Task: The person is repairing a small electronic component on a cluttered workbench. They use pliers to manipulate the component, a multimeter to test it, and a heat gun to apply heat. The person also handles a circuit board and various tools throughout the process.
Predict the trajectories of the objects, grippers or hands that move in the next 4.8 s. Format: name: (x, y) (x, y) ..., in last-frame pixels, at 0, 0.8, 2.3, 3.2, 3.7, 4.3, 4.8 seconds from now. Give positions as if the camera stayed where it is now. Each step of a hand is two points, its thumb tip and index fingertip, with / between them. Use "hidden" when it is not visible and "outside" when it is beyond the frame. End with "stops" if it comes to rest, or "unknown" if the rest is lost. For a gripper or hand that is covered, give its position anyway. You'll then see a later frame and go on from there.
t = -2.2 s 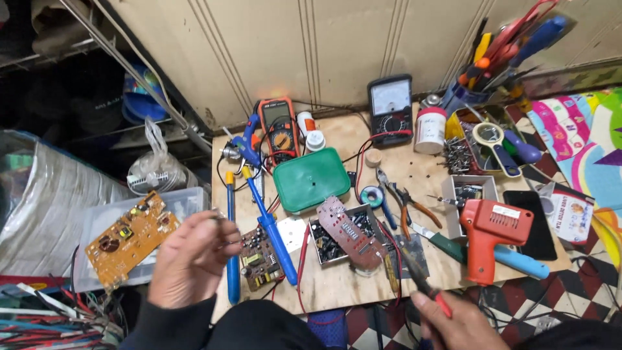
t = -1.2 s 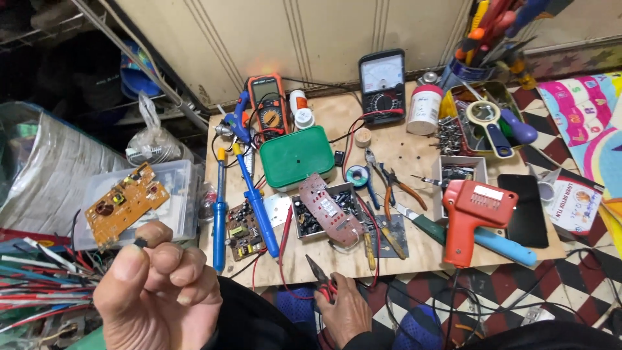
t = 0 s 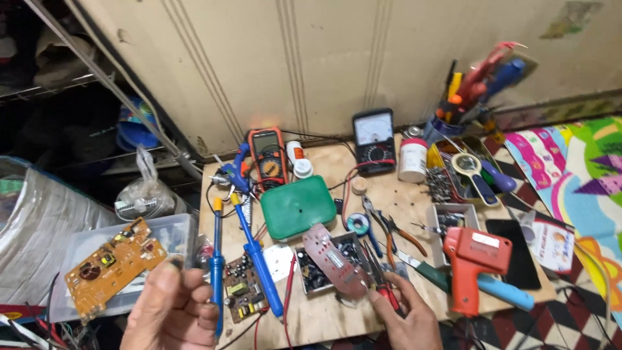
red-handled long-nose pliers: (383, 284) (307, 182) (296, 198) stops
small black electronic component: (176, 263) (213, 276) (135, 280) (163, 278) (228, 319) (272, 292) (294, 292)
red multimeter probe: (290, 280) (290, 280) (290, 280) (290, 280) (290, 280) (306, 323) (287, 344)
black multimeter probe: hidden hidden (396, 348) (337, 348) (293, 291) outside (345, 333)
left hand: (163, 279)/(179, 261) (201, 280)/(216, 275) (123, 292)/(142, 275) (148, 292)/(165, 273) (216, 338)/(228, 314) (262, 306)/(273, 294) (282, 299)/(297, 294)
right hand: (372, 300)/(382, 279) (312, 194)/(313, 176) outside outside/(335, 345) (292, 300)/(303, 292) outside/(331, 347) (349, 349)/(333, 324)

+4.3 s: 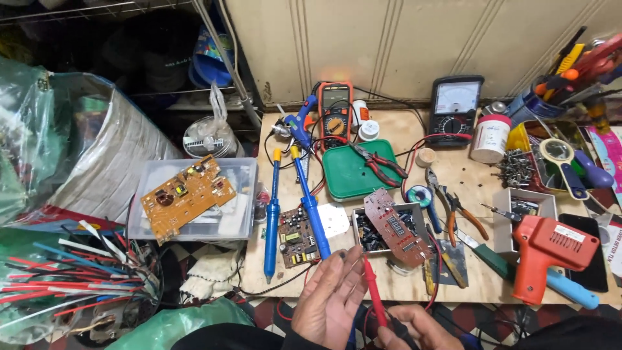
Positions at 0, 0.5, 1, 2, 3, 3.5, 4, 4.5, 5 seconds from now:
small black electronic component: (343, 255) (369, 259) (377, 266) (383, 265) (384, 265) (384, 266) (385, 266) (390, 272) (380, 282)
red multimeter probe: (374, 292) (374, 309) (374, 314) (375, 311) (379, 312) (380, 313) (381, 312) (353, 287) (365, 296)
black multimeter probe: (398, 328) (412, 309) (417, 273) (401, 273) (401, 274) (401, 275) (400, 275) (401, 286) (389, 296)
left hand: (334, 266)/(342, 256) (356, 263)/(370, 261) (365, 272)/(378, 264) (372, 270)/(382, 264) (372, 269)/(383, 264) (372, 268)/(383, 266) (374, 270)/(386, 265) (357, 289)/(348, 267) (374, 289)/(375, 284)
right hand: (385, 334)/(384, 318) (414, 325)/(398, 298) (430, 297)/(411, 265) (405, 291)/(394, 264) (404, 291)/(393, 266) (403, 292)/(393, 268) (403, 287)/(390, 268) (399, 291)/(391, 276) (390, 295)/(385, 285)

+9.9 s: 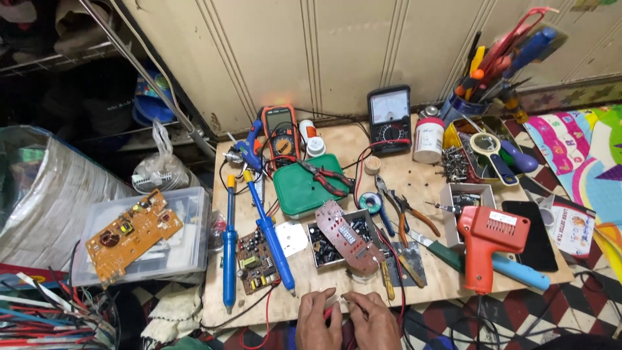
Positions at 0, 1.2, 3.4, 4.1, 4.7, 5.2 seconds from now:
small black electronic component: (342, 297) (302, 172) hidden (311, 176) stops
small black electronic component: hidden hidden hidden (296, 255) (227, 229) (229, 228)
left hand: (336, 308)/(334, 293) (339, 294)/(339, 289) (421, 158)/(417, 156) (293, 272)/(300, 255) (218, 243)/(226, 228) (218, 235)/(226, 222)
right hand: (353, 308)/(346, 299) (322, 180)/(324, 184) unknown

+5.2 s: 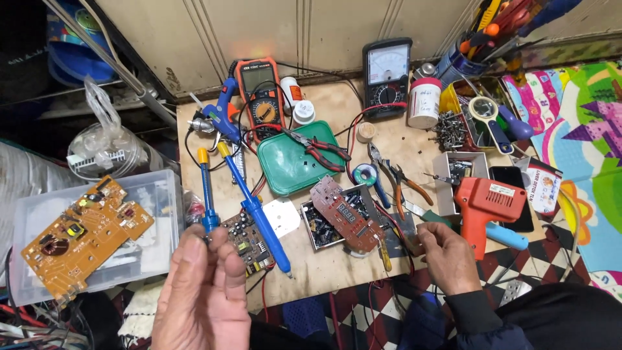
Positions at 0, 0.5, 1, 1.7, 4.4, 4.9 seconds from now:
small black electronic component: (206, 238) (209, 238) (209, 235) (264, 217) (345, 225) (341, 225)
left hand: (192, 252)/(200, 230) (197, 256)/(201, 228) (196, 251)/(215, 233) (255, 237)/(267, 216) (325, 240)/(347, 215) (332, 242)/(342, 224)
right hand: (425, 234)/(416, 236) (415, 240)/(406, 242) (382, 216)/(376, 212) (316, 159)/(320, 140) unknown

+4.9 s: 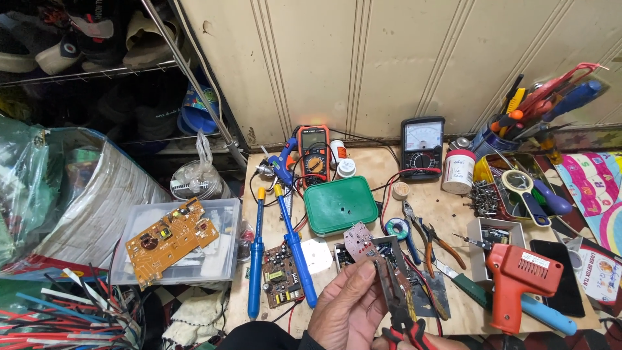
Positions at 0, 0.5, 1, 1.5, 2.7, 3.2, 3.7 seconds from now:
red-handled long-nose pliers: hidden (406, 313) (407, 313) (415, 314) (432, 324) (433, 330) (434, 334)
small black electronic component: (374, 261) (375, 262) (375, 261) (380, 267) (408, 290) (412, 294) (412, 295)
left hand: (365, 273)/(376, 261) (366, 277)/(375, 260) (365, 276)/(372, 261) (370, 277)/(372, 269) (407, 312)/(403, 294) stops

